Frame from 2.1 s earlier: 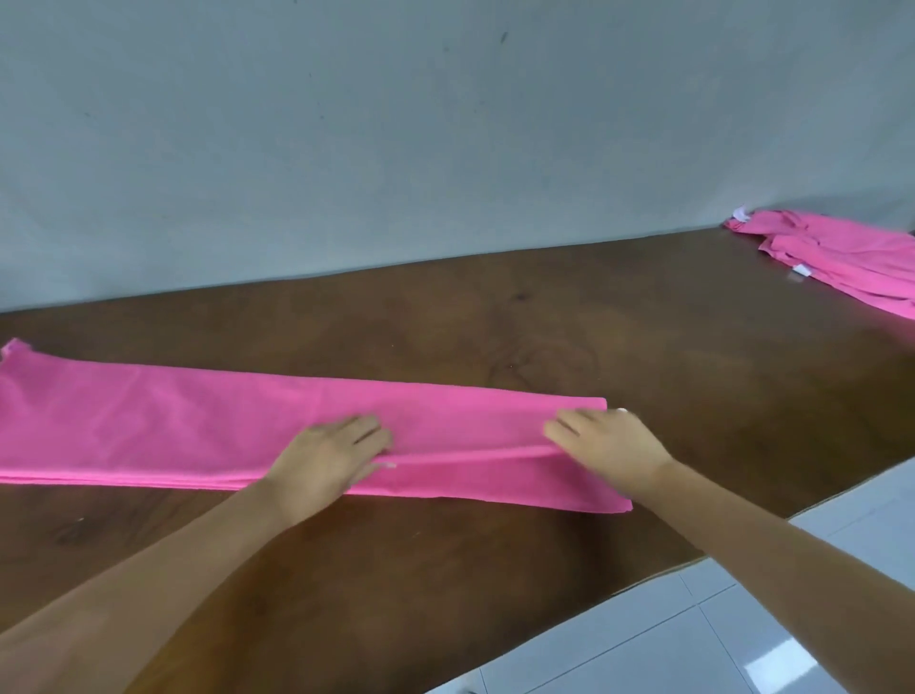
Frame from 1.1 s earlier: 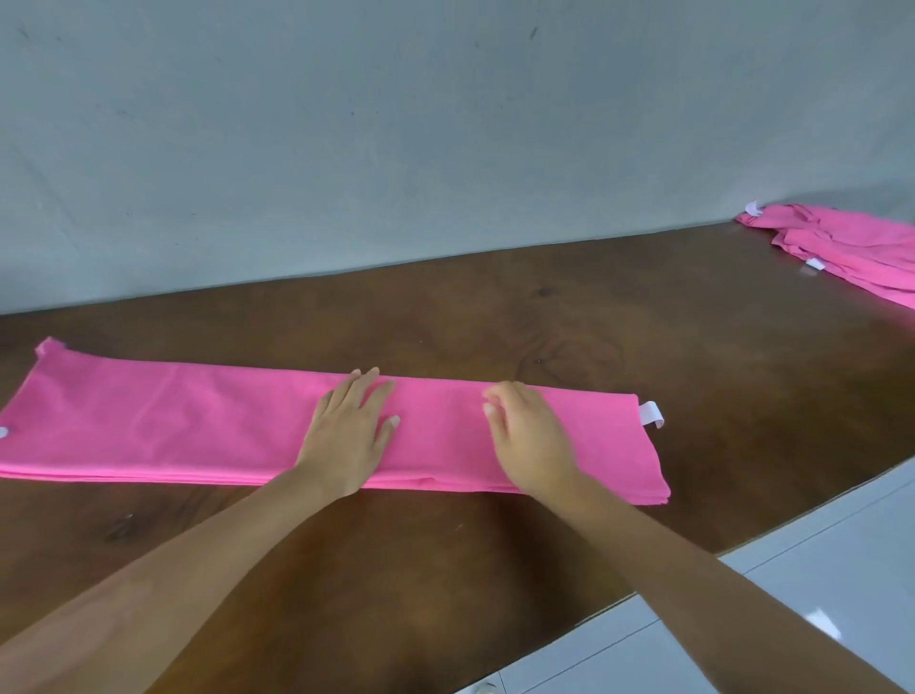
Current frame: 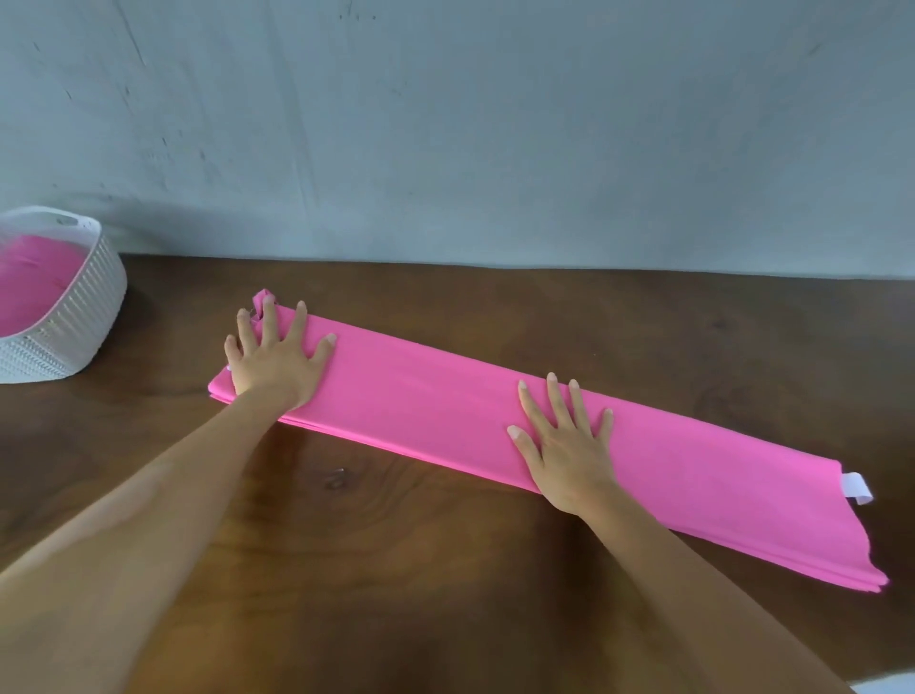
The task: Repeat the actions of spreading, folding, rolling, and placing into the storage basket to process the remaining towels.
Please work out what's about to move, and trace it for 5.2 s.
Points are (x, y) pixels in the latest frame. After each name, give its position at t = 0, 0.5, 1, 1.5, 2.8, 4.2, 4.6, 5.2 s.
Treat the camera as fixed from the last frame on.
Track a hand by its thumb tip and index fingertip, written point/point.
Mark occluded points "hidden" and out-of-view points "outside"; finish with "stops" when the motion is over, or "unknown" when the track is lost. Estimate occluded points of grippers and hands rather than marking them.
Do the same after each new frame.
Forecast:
pink towel with a loop: (493, 422) (493, 422) (493, 422) (493, 422) (493, 422) (518, 462) (508, 464) (507, 460)
left hand: (330, 332)/(300, 302) (487, 388)/(478, 351) (521, 406)/(499, 366) (554, 417)/(507, 384) (862, 626)/(817, 585) (908, 562)/(873, 525) (887, 537)/(841, 512) (881, 523)/(834, 510)
right hand: (515, 424)/(525, 379) (521, 420)/(533, 377) (665, 463)/(670, 409) (827, 516)/(798, 450) (841, 524)/(805, 477) (877, 502)/(880, 500) (861, 507)/(851, 501) (870, 507)/(852, 501)

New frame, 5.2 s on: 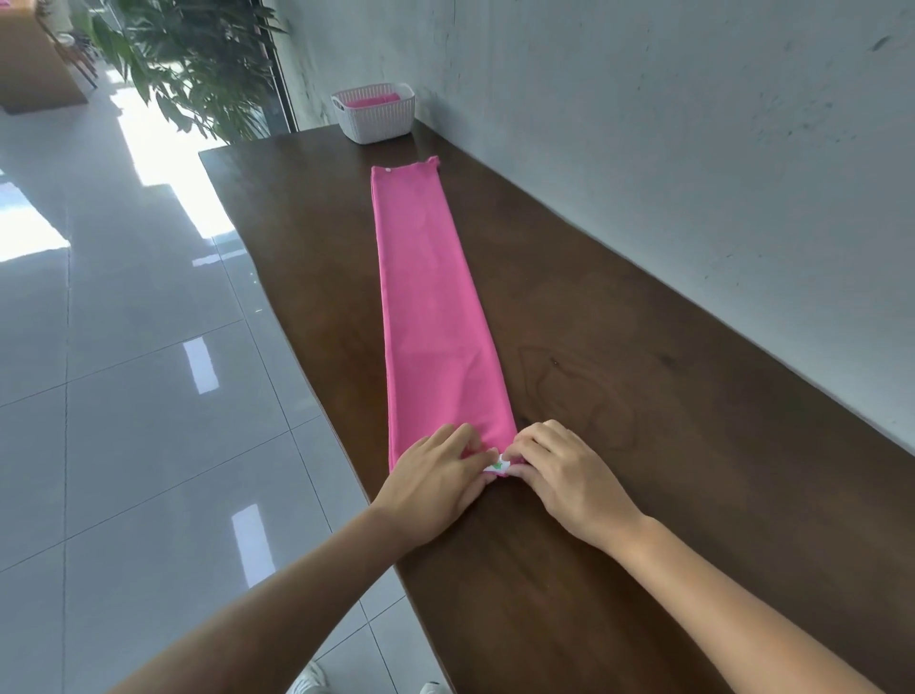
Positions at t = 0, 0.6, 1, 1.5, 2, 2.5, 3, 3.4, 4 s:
left hand: (492, 471)/(494, 454) (451, 492)/(447, 471) (422, 471)/(417, 474) (420, 464)/(413, 465) (400, 474)/(406, 469) (407, 466)/(407, 466) (405, 449)/(401, 462) (401, 438)/(393, 451) (409, 455)/(399, 449)
right hand: (508, 465)/(508, 458) (501, 461)/(503, 463) (500, 455)/(506, 463) (497, 457)/(500, 449) (511, 461)/(499, 453) (522, 457)/(500, 446) (505, 445)/(507, 448) (501, 420)/(511, 433) (499, 448)/(503, 431)

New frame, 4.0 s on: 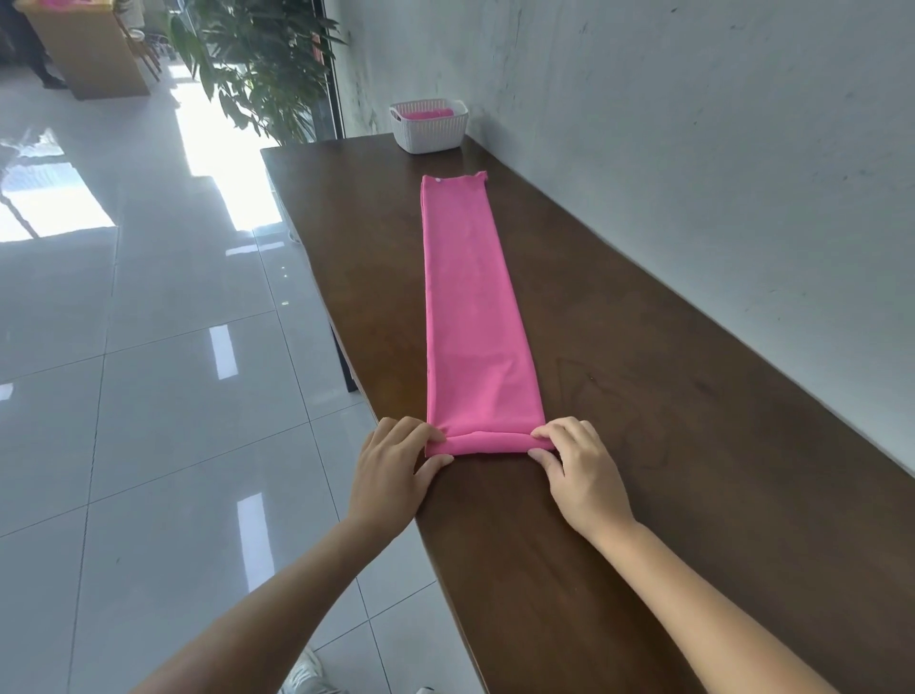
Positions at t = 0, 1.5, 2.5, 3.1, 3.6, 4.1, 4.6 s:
pink towel with a loop: (470, 310) (470, 319) (470, 324) (463, 305) (455, 295) (446, 288) (448, 282)
left hand: (448, 450)/(439, 444) (457, 439)/(451, 443) (445, 449)/(444, 438) (445, 402)/(425, 400) (446, 406)/(441, 397) (449, 378)/(438, 380) (441, 378)/(434, 367)
right hand: (534, 453)/(538, 438) (510, 449)/(514, 443) (501, 459)/(513, 439) (503, 403)/(519, 402) (500, 384)/(517, 397) (487, 378)/(508, 383) (487, 361)/(511, 369)

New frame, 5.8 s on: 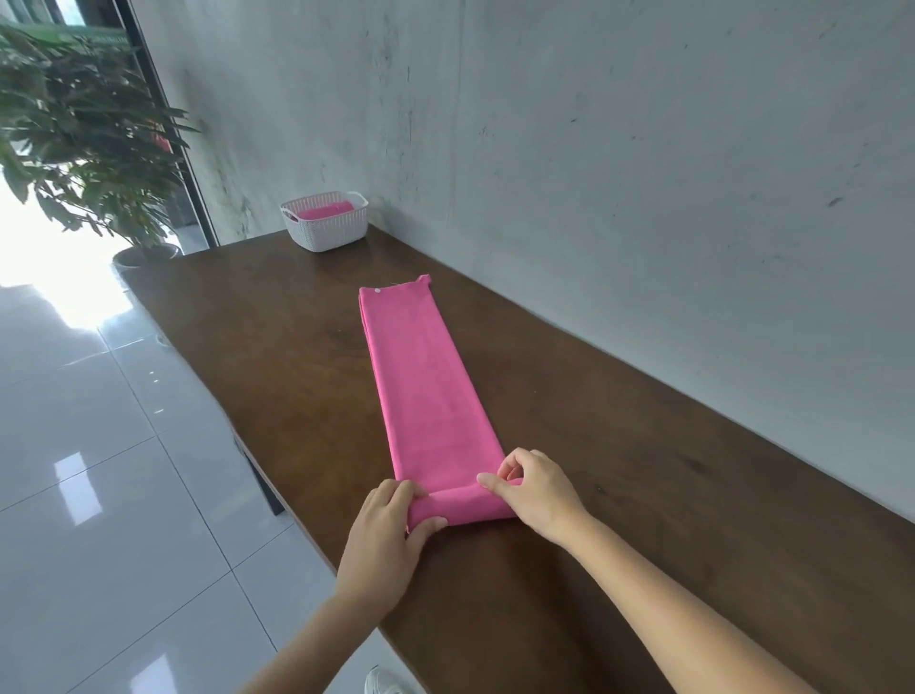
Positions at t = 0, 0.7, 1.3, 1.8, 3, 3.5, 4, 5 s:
pink towel with a loop: (427, 405) (419, 416) (416, 404) (413, 412) (404, 429) (402, 425) (402, 423) (411, 422)
left hand: (444, 517)/(426, 497) (396, 485)/(378, 500) (392, 489)/(378, 472) (382, 472)/(370, 491) (384, 482)/(360, 516) (383, 502)/(370, 475) (379, 488)/(363, 477) (386, 478)/(363, 449)
right hand: (480, 472)/(504, 478) (461, 499)/(476, 479) (446, 456)/(469, 450) (443, 480)/(456, 476) (443, 497)/(454, 471) (432, 463)/(459, 472) (438, 448)/(451, 451) (437, 451)/(462, 453)

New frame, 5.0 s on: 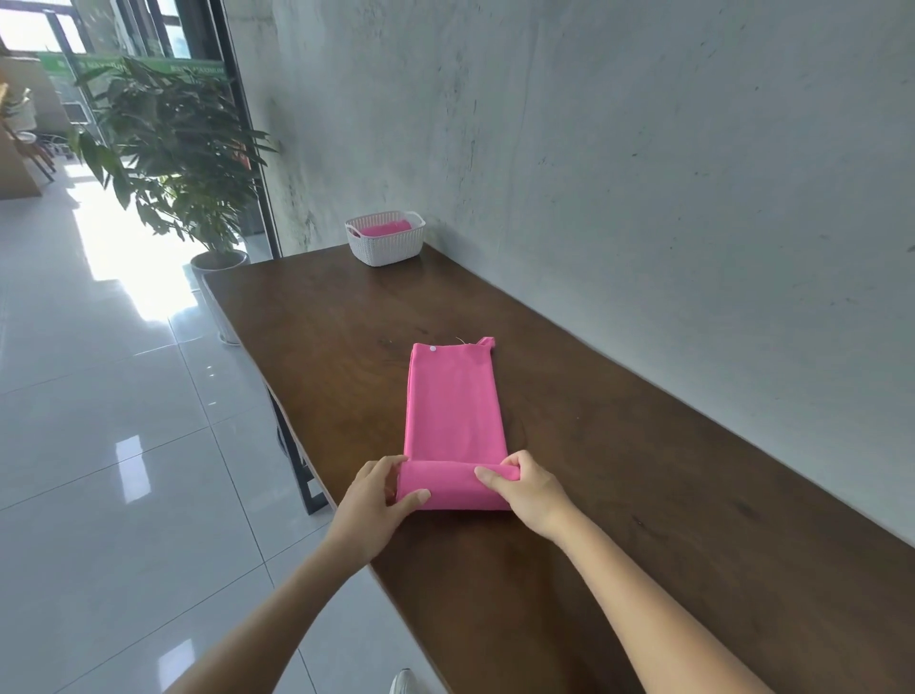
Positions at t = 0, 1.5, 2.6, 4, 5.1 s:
pink towel with a loop: (455, 435) (451, 449) (450, 472) (451, 486) (446, 511)
left hand: (428, 487)/(408, 457) (436, 506)/(418, 467) (423, 497)/(403, 484) (424, 467)/(411, 498) (406, 465)/(404, 497)
right hand: (478, 466)/(502, 471) (485, 450)/(508, 464) (486, 467)/(511, 496) (489, 459)/(498, 475) (480, 457)/(493, 481)

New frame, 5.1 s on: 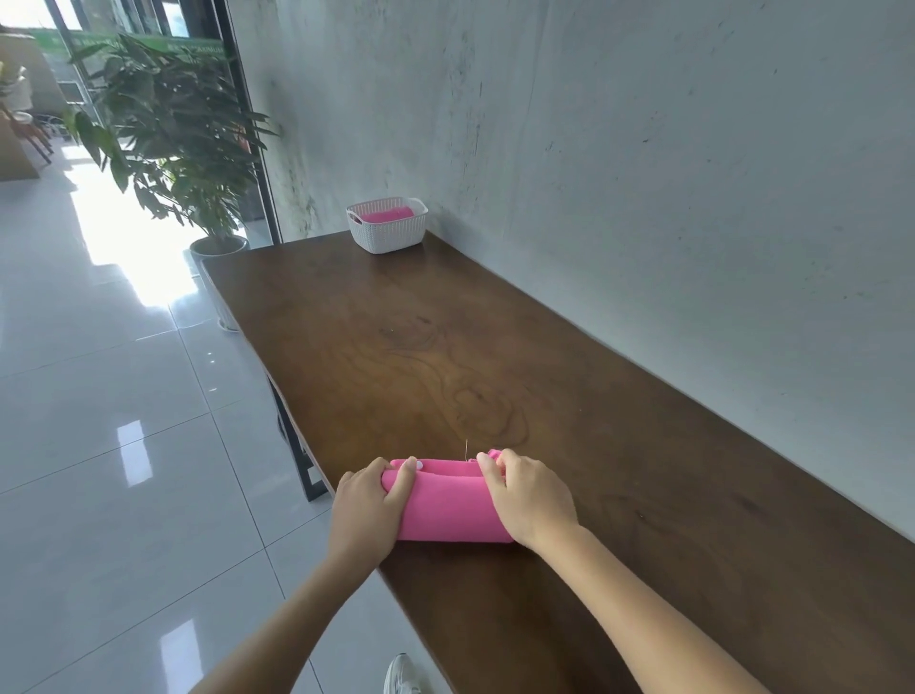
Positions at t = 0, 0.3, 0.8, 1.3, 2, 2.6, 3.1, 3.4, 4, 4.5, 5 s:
pink towel with a loop: (448, 502) (446, 502) (455, 490) (459, 485) (462, 467) (378, 483) (283, 520) (228, 516) (186, 410) (148, 372) (109, 318)
left hand: (407, 455)/(405, 487) (409, 450)/(401, 495) (455, 490)/(435, 456) (483, 534)/(471, 458) (487, 485)/(463, 420) (413, 431)/(379, 414) (303, 447)/(282, 437) (251, 440)/(234, 441) (213, 345)/(207, 353) (161, 309)/(156, 326) (128, 278)/(126, 288)
right hand: (483, 448)/(495, 472) (487, 483)/(492, 471) (493, 447)/(498, 470) (500, 432)/(500, 481) (510, 392)/(499, 470) (422, 480)/(428, 456) (358, 482)/(345, 486) (349, 443)/(330, 464) (259, 354)/(235, 333) (227, 324)/(220, 318) (185, 274)/(180, 286)

